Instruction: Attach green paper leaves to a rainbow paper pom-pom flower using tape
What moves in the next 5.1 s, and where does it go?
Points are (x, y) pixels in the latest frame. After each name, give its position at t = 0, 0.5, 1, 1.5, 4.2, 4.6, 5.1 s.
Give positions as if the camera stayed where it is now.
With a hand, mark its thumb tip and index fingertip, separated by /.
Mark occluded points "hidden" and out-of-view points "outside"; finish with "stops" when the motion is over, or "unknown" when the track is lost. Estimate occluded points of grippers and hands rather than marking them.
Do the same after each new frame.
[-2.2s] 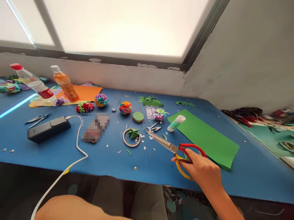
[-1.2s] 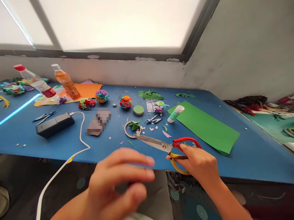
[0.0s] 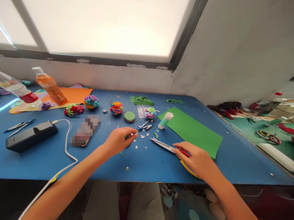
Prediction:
folded green paper leaves: (128, 136) (128, 136) hidden hidden (126, 122) (131, 124) (132, 128)
left hand: (136, 135)/(137, 134) (136, 136)/(140, 135) (139, 139)/(141, 136) (136, 136)/(137, 134) (123, 121)/(121, 117) (129, 121)/(130, 120) (127, 127)/(128, 124)
right hand: (174, 147)/(172, 147) (138, 135)/(138, 138) (162, 146)/(165, 142) (159, 151)/(162, 148) (132, 197)/(121, 188) (133, 129)/(128, 119) (131, 133)/(132, 122)

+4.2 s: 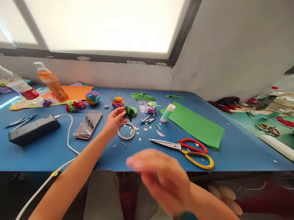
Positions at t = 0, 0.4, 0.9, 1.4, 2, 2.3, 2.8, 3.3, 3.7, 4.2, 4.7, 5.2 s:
folded green paper leaves: (130, 112) (135, 114) (136, 118) (139, 118) (137, 119) (138, 121) (138, 123) (137, 125) (137, 126) (135, 121) (134, 121) (134, 122)
left hand: (127, 111)/(125, 109) (133, 111)/(134, 111) (131, 117)/(132, 115) (134, 123)/(137, 123) (134, 122)/(134, 117) (133, 124)/(135, 119) (136, 122)/(133, 115) (136, 124)/(133, 119) (135, 126)/(134, 121) (134, 123)/(131, 117) (134, 124)/(129, 115) (133, 126)/(132, 118)
right hand: (143, 175)/(132, 166) (138, 118)/(132, 109) (136, 123)/(136, 113) (140, 119)/(141, 114) (141, 120)/(139, 119) (140, 121)/(138, 120) (140, 120)/(139, 121) (139, 121)/(137, 123) stops

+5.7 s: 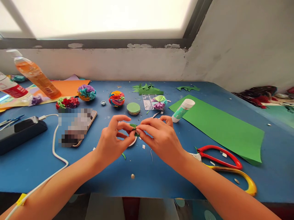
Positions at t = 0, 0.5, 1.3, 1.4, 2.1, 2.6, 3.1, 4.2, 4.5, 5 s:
folded green paper leaves: (134, 129) (134, 127) (134, 127) (134, 128) (135, 128) (129, 116) (135, 125) (190, 95) (180, 98) (141, 134)
rainbow paper pom-pom flower: (159, 103) (159, 103) (159, 103) (159, 103) (159, 103) (159, 103) (159, 103) (162, 100) (157, 99) (126, 118)
left hand: (134, 132)/(129, 121) (134, 132)/(130, 122) (134, 132)/(131, 122) (134, 133)/(131, 122) (135, 132)/(130, 120) (124, 113)/(116, 106) (134, 122)/(128, 118) (170, 98)/(167, 96) (166, 101)/(164, 97) (136, 123)/(130, 108)
right hand: (140, 127)/(137, 130) (140, 127)/(138, 131) (140, 128)/(137, 132) (140, 128)/(137, 131) (142, 128)/(142, 134) (147, 122)/(147, 126) (136, 127)/(133, 116) (207, 84)/(194, 84) (192, 90)/(178, 88) (142, 123)/(131, 121)

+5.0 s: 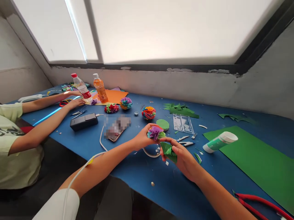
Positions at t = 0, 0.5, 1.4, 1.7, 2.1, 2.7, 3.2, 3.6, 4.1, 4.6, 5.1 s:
folded green paper leaves: (168, 151) (179, 147) (167, 141) (168, 141) (168, 142) (168, 142) (165, 142) (162, 142) (165, 142) (168, 141) (163, 142)
rainbow paper pom-pom flower: (155, 133) (162, 142) (158, 137) (158, 137) (158, 138) stops
left hand: (164, 141)/(160, 127) (162, 134)/(168, 132) (158, 128)/(163, 130) (158, 127)/(163, 131) (159, 128)/(162, 131) (160, 129)/(164, 133) (160, 130)/(163, 133) (161, 131)/(161, 132) (159, 134)/(159, 129) (158, 133)/(160, 128) (161, 143)/(158, 130)
right hand: (171, 143)/(161, 138) (185, 140)/(171, 135) (166, 146)/(170, 137) (164, 147)/(170, 138) (163, 149)/(170, 140) (163, 148)/(169, 139) (169, 145)/(164, 139) (167, 145)/(163, 139) (168, 145)/(167, 141) (171, 142)/(173, 139) (165, 148)/(163, 149)

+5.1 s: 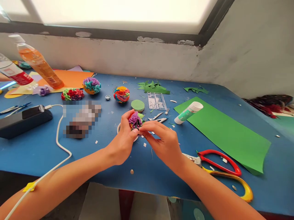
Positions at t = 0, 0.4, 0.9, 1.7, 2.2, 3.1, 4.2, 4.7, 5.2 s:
folded green paper leaves: (139, 124) (143, 122) (147, 119) (148, 112) (146, 112) (147, 113) (111, 95) (106, 92) (123, 99)
rainbow paper pom-pom flower: (135, 121) (137, 122) (137, 116) (137, 115) (136, 113) (139, 116) (118, 95) (112, 97) (121, 103)
thin white tape roll: (126, 131) (126, 131) (126, 131) (126, 131) (126, 131) (126, 131) (126, 131) (20, 128) (4, 111)
left hand: (137, 126)/(134, 111) (137, 129)/(136, 112) (133, 116)/(132, 103) (141, 127)/(135, 107) (141, 123)/(134, 104) (145, 129)/(137, 105) (118, 97)/(119, 97) (108, 90)/(112, 94) (129, 106)/(117, 96)
right hand: (142, 130)/(139, 133) (139, 130)/(136, 134) (151, 120)/(151, 116) (145, 123)/(143, 126) (144, 126)/(139, 122) (142, 123)/(146, 118) (141, 134)/(140, 128) (52, 144)/(49, 147) outside/(25, 107)

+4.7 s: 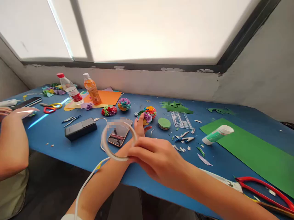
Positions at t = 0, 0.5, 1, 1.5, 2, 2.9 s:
folded green paper leaves: (141, 114) (155, 120) (153, 123) (163, 139) (166, 145) (164, 146)
rainbow paper pom-pom flower: (145, 117) (152, 123) (151, 126) (162, 137) (163, 140) (163, 141)
thin white tape roll: (119, 141) (106, 129) (95, 120) hidden hidden hidden
left hand: (144, 113)/(144, 115) (161, 126)/(148, 117) (147, 115)/(158, 121) (163, 130)/(164, 128) (168, 137)/(168, 132) (162, 133)/(166, 127)
right hand: (133, 152)/(127, 154) (79, 108)/(87, 122) (126, 169)/(126, 167) (171, 139)/(169, 136) (172, 144)/(174, 141) (172, 150)/(168, 140)

